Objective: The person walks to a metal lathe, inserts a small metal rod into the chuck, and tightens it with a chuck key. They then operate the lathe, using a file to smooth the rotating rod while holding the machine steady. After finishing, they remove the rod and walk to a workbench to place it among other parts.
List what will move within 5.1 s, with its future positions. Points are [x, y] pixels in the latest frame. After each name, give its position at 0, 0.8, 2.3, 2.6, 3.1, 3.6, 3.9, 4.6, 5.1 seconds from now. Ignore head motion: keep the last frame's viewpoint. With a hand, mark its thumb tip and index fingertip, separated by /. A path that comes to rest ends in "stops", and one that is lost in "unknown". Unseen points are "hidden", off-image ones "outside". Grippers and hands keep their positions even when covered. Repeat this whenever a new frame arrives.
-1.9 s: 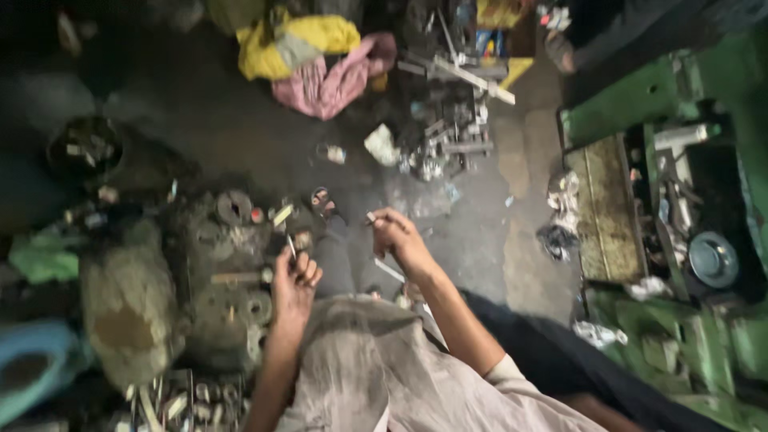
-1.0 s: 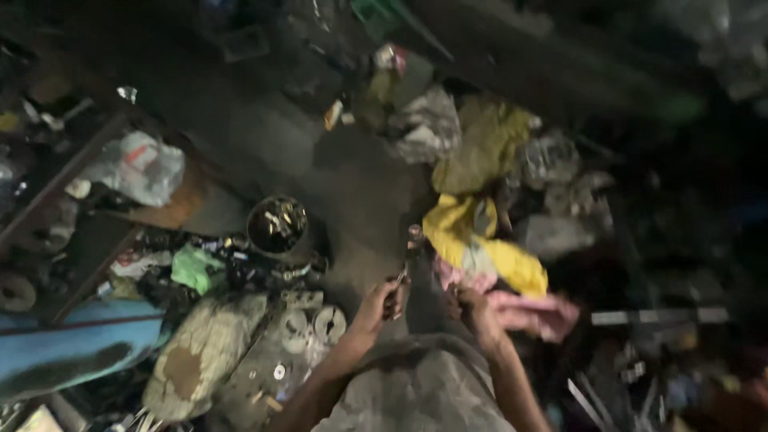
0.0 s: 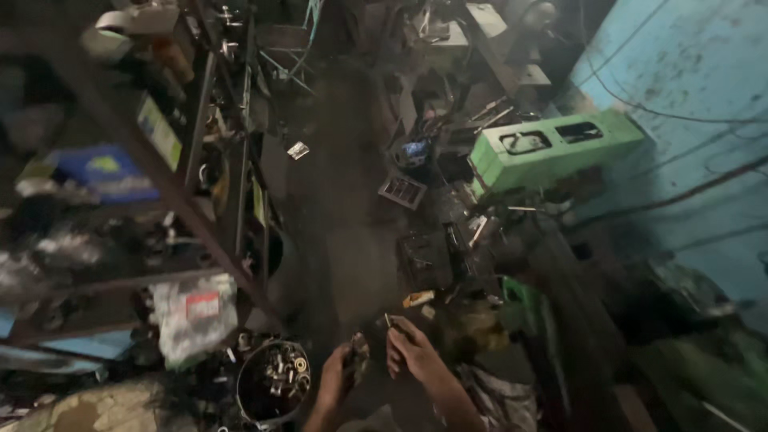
small metal rod: [388, 322] [377, 200] [216, 54] [206, 49] [195, 59] [166, 40] [147, 1] hidden hidden
short metal pin: [356, 348] [330, 202] [159, 67] [163, 76] [169, 80] stops
short metal pin: hidden hidden [229, 62] [218, 55] [203, 60] [175, 45] [171, 51] [163, 62] [167, 69]
left hand: [345, 342]/[357, 345] [324, 188]/[334, 193] [155, 49]/[149, 46] [161, 59]/[147, 53] [199, 56]/[194, 61] [167, 30]/[168, 35] outside [128, 2]/[151, 21] [136, 22]/[145, 28]
right hand: [391, 324]/[382, 324] [378, 204]/[374, 206] [219, 54]/[219, 58] [206, 50]/[206, 53] [199, 57]/[193, 59] [181, 43]/[175, 39] [156, 19]/[144, 10] [163, 59]/[159, 58] [147, 41]/[142, 41]

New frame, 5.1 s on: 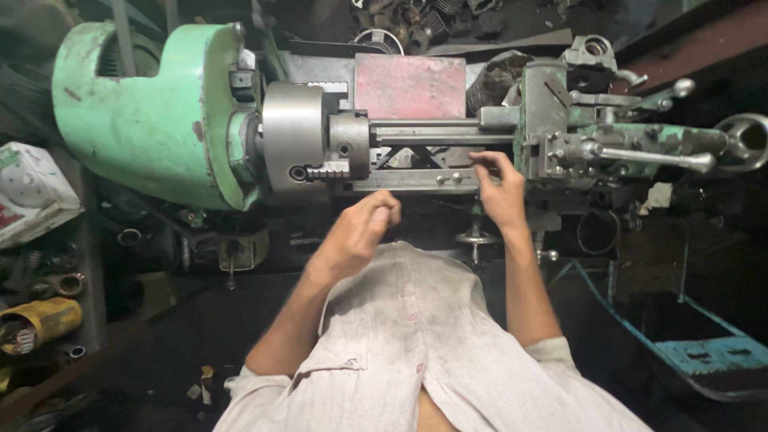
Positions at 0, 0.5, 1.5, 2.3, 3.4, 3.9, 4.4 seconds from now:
T-handle chuck key: hidden hidden hidden [419, 234] [366, 164] [355, 160] [369, 171]
small metal rod: hidden [415, 216] [428, 246] [425, 190] [411, 181] [407, 180] [398, 143]
left hand: [383, 212]/[390, 219] [415, 229]/[414, 211] [371, 249]/[374, 243] [415, 251]/[414, 231] [353, 172]/[369, 150] [355, 171]/[378, 137] [370, 180]/[361, 153]
right hand: [478, 165]/[477, 156] [418, 223]/[410, 214] [431, 249]/[428, 241] [432, 191]/[425, 189] [418, 183]/[416, 176] [413, 183]/[412, 176] [410, 150]/[411, 145]

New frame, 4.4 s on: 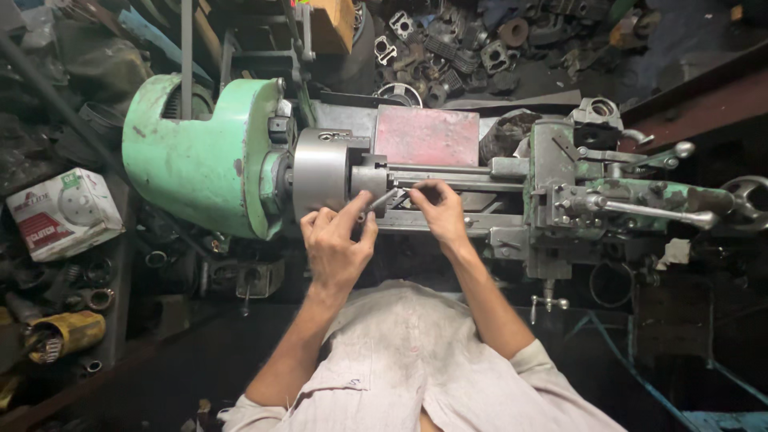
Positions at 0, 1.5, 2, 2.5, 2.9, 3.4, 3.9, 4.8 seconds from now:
T-handle chuck key: [370, 208] [352, 206] [357, 210] [358, 213] [353, 211] [350, 201] [352, 210] [355, 219]
left hand: [371, 215]/[364, 191] [367, 229]/[392, 208] [360, 232]/[377, 224] [365, 225]/[373, 212] [359, 223]/[373, 215] [384, 226]/[391, 207] [368, 222]/[362, 203] [367, 201]/[369, 172]
right hand: [412, 191]/[414, 187] [398, 193]/[397, 184] [396, 194]/[396, 185] [396, 194]/[397, 186] [397, 195]/[396, 185] [395, 193]/[396, 185] [387, 194]/[388, 175] [336, 236]/[344, 212]

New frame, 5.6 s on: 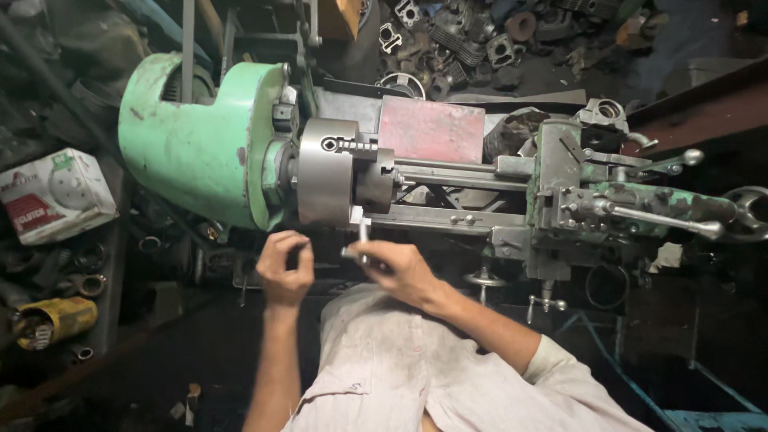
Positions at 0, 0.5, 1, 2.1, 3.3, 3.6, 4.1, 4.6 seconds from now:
T-handle chuck key: [362, 246] [381, 263] [395, 255] [438, 236] [456, 216] [459, 212] [457, 174] [441, 178]
left hand: [306, 241]/[302, 234] [282, 253]/[235, 243] [301, 228]/[296, 223] [301, 197]/[290, 205] [321, 170]/[302, 161] [332, 225]/[315, 230] [332, 230]/[312, 232] [321, 180]/[305, 170]
right hand: [361, 265]/[352, 247] [376, 271]/[372, 263] [391, 261]/[389, 255] [428, 240]/[433, 238] [446, 219]/[448, 218] [450, 217]/[451, 215] [450, 182]/[453, 169] [436, 188]/[437, 173]

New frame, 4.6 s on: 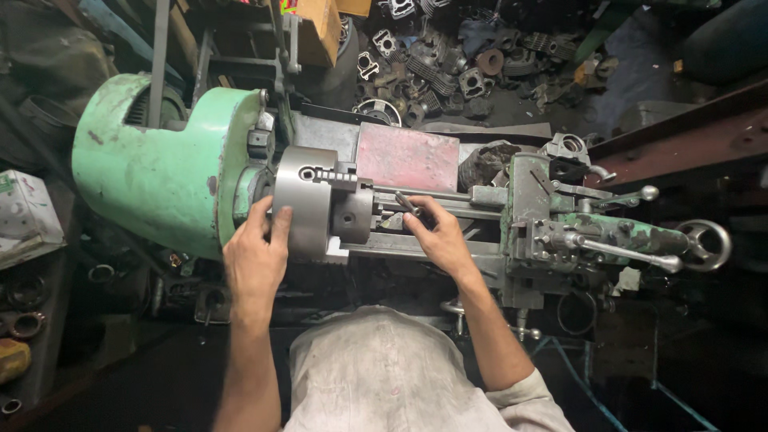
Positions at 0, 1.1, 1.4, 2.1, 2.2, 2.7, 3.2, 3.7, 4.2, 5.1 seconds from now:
T-handle chuck key: [412, 209] [410, 220] [417, 213] [440, 220] [442, 222] [448, 223] [450, 231] [457, 232] [461, 238] [445, 232]
left hand: [288, 210]/[270, 199] [239, 309]/[194, 291] [241, 290]/[204, 280] [258, 250]/[254, 248] [257, 237]/[255, 233] [240, 254]/[235, 251] [242, 290]/[194, 282] [242, 270]/[232, 267] [257, 212]/[248, 209] [285, 214]/[263, 197]
right hand: [407, 218]/[408, 203] [402, 226]/[404, 213] [410, 219]/[414, 206] [433, 226]/[437, 215] [435, 228]/[439, 216] [440, 230]/[445, 219] [439, 231]/[445, 229] [443, 230]/[449, 230] [448, 238]/[454, 237] [433, 233]/[439, 230]

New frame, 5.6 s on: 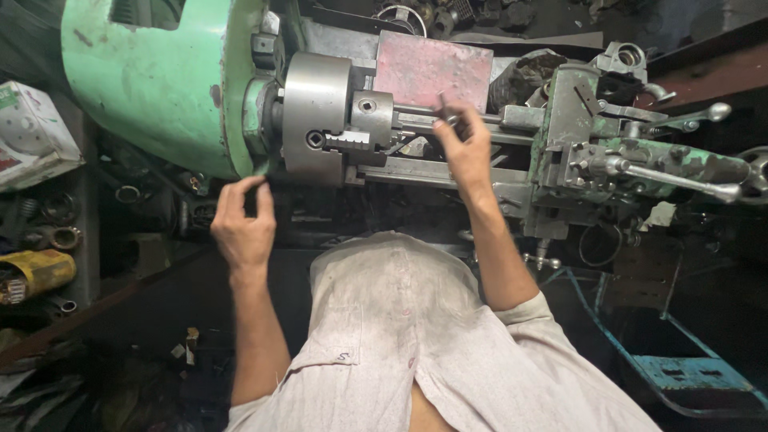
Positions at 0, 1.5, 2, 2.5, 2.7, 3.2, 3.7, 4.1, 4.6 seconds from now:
T-handle chuck key: [446, 114] [467, 137] [453, 143] [442, 126] [452, 104] [441, 122] [449, 130] [458, 136] [474, 131]
left hand: [263, 187]/[256, 180] [287, 130]/[283, 117] [308, 177]/[298, 181] [305, 186]/[288, 174] [289, 192]/[277, 190] [261, 217]/[213, 204] [258, 197]/[247, 193] [254, 175]/[247, 169] [259, 234]/[212, 203]
right hand: [436, 124]/[439, 109] [458, 147]/[462, 133] [443, 152]/[448, 139] [436, 136]/[438, 120] [444, 117]/[447, 102] [435, 133]/[440, 117] [442, 141]/[448, 125] [453, 147]/[457, 132] [465, 143]/[470, 130]

